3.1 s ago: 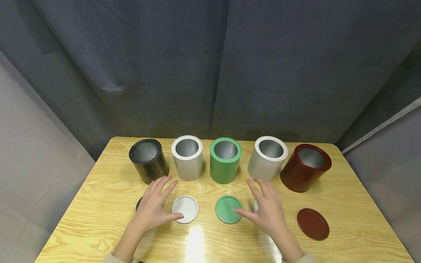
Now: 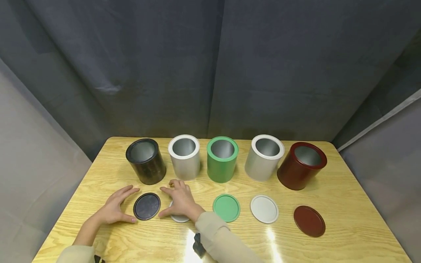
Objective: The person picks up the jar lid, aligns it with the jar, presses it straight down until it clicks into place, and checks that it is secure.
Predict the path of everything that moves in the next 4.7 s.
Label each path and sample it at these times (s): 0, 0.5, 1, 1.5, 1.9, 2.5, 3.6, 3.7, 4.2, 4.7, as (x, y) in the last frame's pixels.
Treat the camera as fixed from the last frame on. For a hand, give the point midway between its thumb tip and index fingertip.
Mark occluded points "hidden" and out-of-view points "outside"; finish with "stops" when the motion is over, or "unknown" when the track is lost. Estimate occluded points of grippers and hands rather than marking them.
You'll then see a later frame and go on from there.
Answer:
black round lid: (147, 206) (147, 206) (148, 204) (149, 203) (147, 199) (144, 195) (145, 185) (145, 184) (144, 177) (142, 169)
left hand: (147, 202) (148, 205) (149, 204) (149, 203) (148, 200) (145, 195) (142, 187) (142, 186) (140, 179) (137, 174)
right hand: (168, 199) (166, 202) (163, 202) (162, 201) (162, 197) (160, 192) (158, 184) (158, 183) (157, 177) (156, 170)

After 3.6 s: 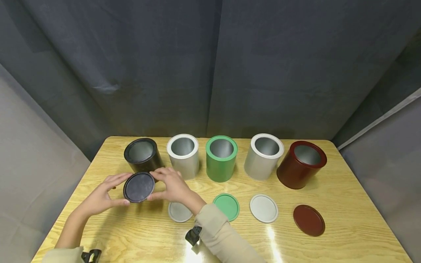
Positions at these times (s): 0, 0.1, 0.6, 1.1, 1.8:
black round lid: (139, 187) (139, 186) (138, 180) (136, 172) (135, 161)
left hand: (140, 187) (140, 186) (138, 179) (135, 174) (134, 163)
right hand: (157, 184) (157, 183) (156, 176) (154, 170) (154, 159)

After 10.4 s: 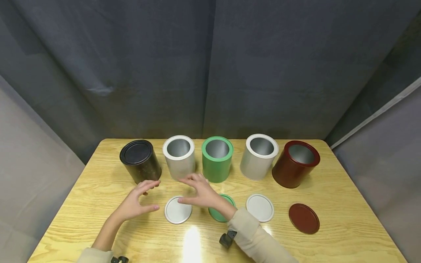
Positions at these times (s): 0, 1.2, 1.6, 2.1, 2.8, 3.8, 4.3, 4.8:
white round lid: (178, 210) (178, 210) (178, 210) (178, 209) (178, 208) (176, 205) (177, 202) (176, 198)
left hand: (168, 192) (174, 201) (176, 202) (178, 205) (178, 204) (176, 201) (175, 199) (173, 196)
right hand: (186, 188) (193, 203) (193, 204) (192, 205) (192, 204) (191, 202) (192, 199) (191, 195)

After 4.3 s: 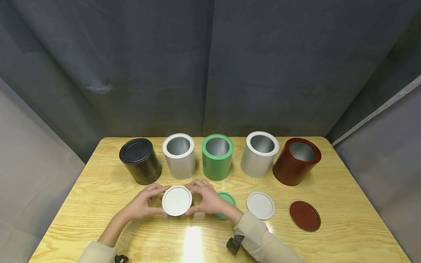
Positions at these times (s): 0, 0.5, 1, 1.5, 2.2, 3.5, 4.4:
white round lid: (177, 201) (176, 196) (175, 191) (175, 191) (175, 181) (173, 160) (174, 148)
left hand: (176, 198) (173, 194) (172, 190) (173, 190) (173, 183) (171, 162) (172, 150)
right hand: (192, 198) (191, 194) (190, 189) (191, 189) (191, 180) (189, 160) (189, 148)

